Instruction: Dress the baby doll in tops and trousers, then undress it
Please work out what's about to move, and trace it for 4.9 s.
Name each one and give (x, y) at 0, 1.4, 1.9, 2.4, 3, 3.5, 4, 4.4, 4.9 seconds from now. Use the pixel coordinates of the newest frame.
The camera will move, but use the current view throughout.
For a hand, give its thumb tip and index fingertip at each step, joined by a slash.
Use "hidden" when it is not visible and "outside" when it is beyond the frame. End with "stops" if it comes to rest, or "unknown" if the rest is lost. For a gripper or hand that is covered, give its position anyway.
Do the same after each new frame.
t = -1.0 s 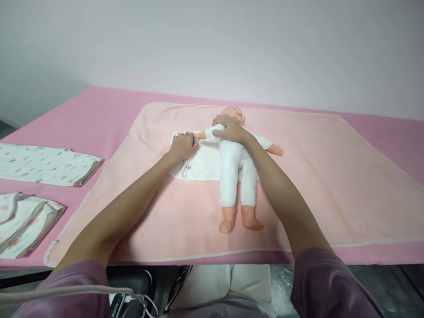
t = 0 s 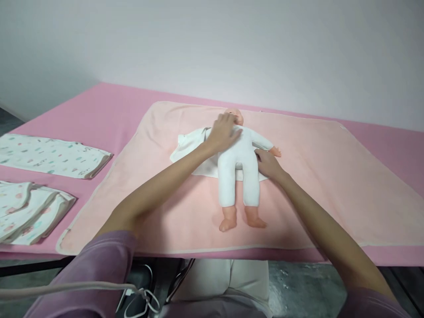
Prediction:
baby doll: (237, 155) (223, 155) (223, 157) (227, 157) (227, 157) (228, 159) (227, 157) (229, 160) (229, 160)
white patterned baby top: (216, 157) (238, 156) (242, 155) (224, 152) (228, 150) stops
left hand: (240, 131)/(238, 126) (255, 138)/(243, 136) (251, 129)/(251, 134) unknown
right hand: (252, 154)/(253, 158) (265, 139)/(272, 142) (256, 136)/(263, 140) (266, 168)/(272, 169) (250, 176)/(251, 172) (276, 157)/(272, 153) (272, 147)/(266, 147) (252, 136)/(246, 133) (253, 176)/(251, 163)

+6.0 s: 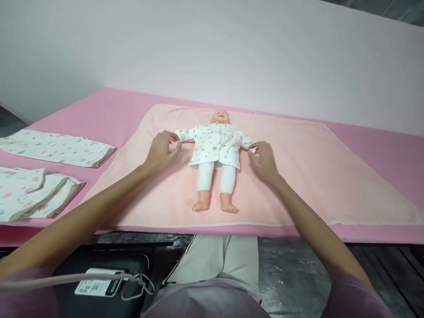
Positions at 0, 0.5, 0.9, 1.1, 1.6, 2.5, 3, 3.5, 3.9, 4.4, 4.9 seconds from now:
left hand: (181, 145)/(179, 141) (171, 140)/(172, 139) (173, 138)/(172, 139) (173, 138)/(172, 139) (172, 137)/(170, 136) (174, 141)/(174, 137) (175, 141)/(175, 137) (217, 164)/(215, 158) (188, 132)/(186, 140) (193, 135)/(191, 126) (203, 133)/(205, 124)
right hand: (249, 151)/(248, 149) (266, 151)/(263, 150) (263, 152)/(262, 151) (262, 152)/(262, 152) (255, 152)/(258, 153) (258, 145)/(257, 145) (260, 140)/(257, 143) (219, 165)/(224, 164) (253, 142)/(257, 152) (242, 143)/(246, 133) (240, 134)/(237, 127)

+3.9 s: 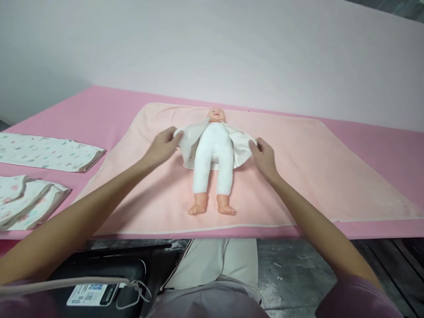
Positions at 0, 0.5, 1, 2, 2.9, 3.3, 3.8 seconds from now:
white patterned baby trousers: hidden hidden hidden hidden (33, 151) (215, 231) (205, 292)
left hand: (182, 132)/(181, 141) (188, 136)/(185, 126) (199, 133)/(200, 124) (191, 165)/(192, 164) (93, 150)/(79, 155) (183, 268)/(186, 256) (202, 270)/(199, 260)
right hand: (250, 141)/(254, 152) (239, 143)/(242, 132) (236, 134)/(233, 126) (240, 169)/(235, 163) outside (238, 248)/(224, 229) unknown

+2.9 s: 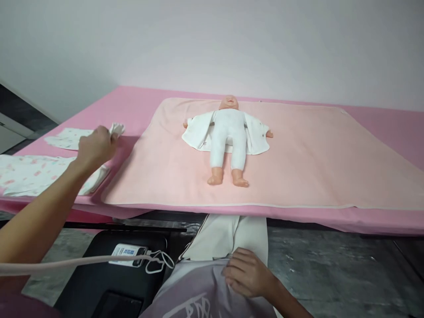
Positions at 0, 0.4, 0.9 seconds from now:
white patterned baby trousers: (83, 138) (233, 227) (222, 277)
left hand: (126, 136)/(115, 141) (203, 221)/(204, 219) (217, 237)/(213, 232)
right hand: (227, 281)/(224, 280) (249, 215)/(236, 203) unknown

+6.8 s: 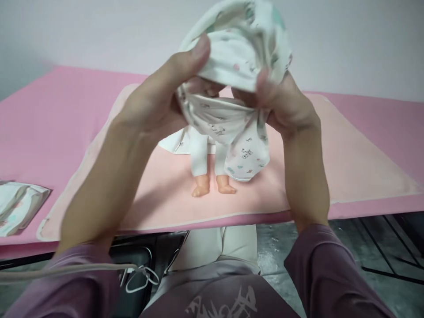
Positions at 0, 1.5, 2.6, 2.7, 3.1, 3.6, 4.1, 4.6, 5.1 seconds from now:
baby doll: (205, 149) (205, 149) (205, 149) (205, 149) (205, 149) (205, 149) (205, 149) (214, 133) (211, 136)
white patterned baby trousers: (235, 88) (222, 184) (215, 178) (217, 175) (218, 174) (221, 172) (218, 170) (221, 179) (230, 189)
left hand: (219, 31)/(193, 89) (227, 173)/(221, 167) (224, 163)/(225, 162) (218, 174)/(221, 172) (216, 172)/(218, 169) (211, 187)/(208, 183) (211, 178)/(227, 167) (224, 179)/(221, 176) (220, 187)/(221, 174)
right hand: (244, 79)/(224, 76) (230, 172)/(227, 164) (236, 166)/(228, 172) (238, 151)/(224, 159) (235, 160)/(222, 160) (232, 161)/(223, 167) (242, 165)/(243, 175) (226, 183)/(227, 179) (240, 191)/(244, 185)

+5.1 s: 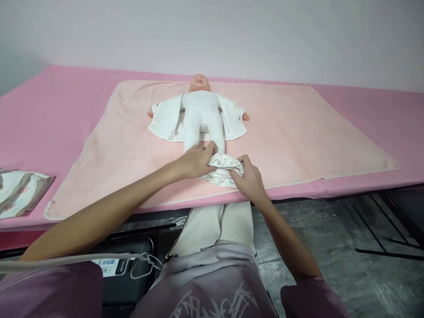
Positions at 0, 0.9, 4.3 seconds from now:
white patterned baby trousers: (223, 170) (215, 155) (200, 131)
left hand: (214, 168)/(214, 156) (216, 163)/(211, 148) unknown
right hand: (232, 171)/(236, 165) (222, 141)/(227, 149) (209, 89)/(217, 105)

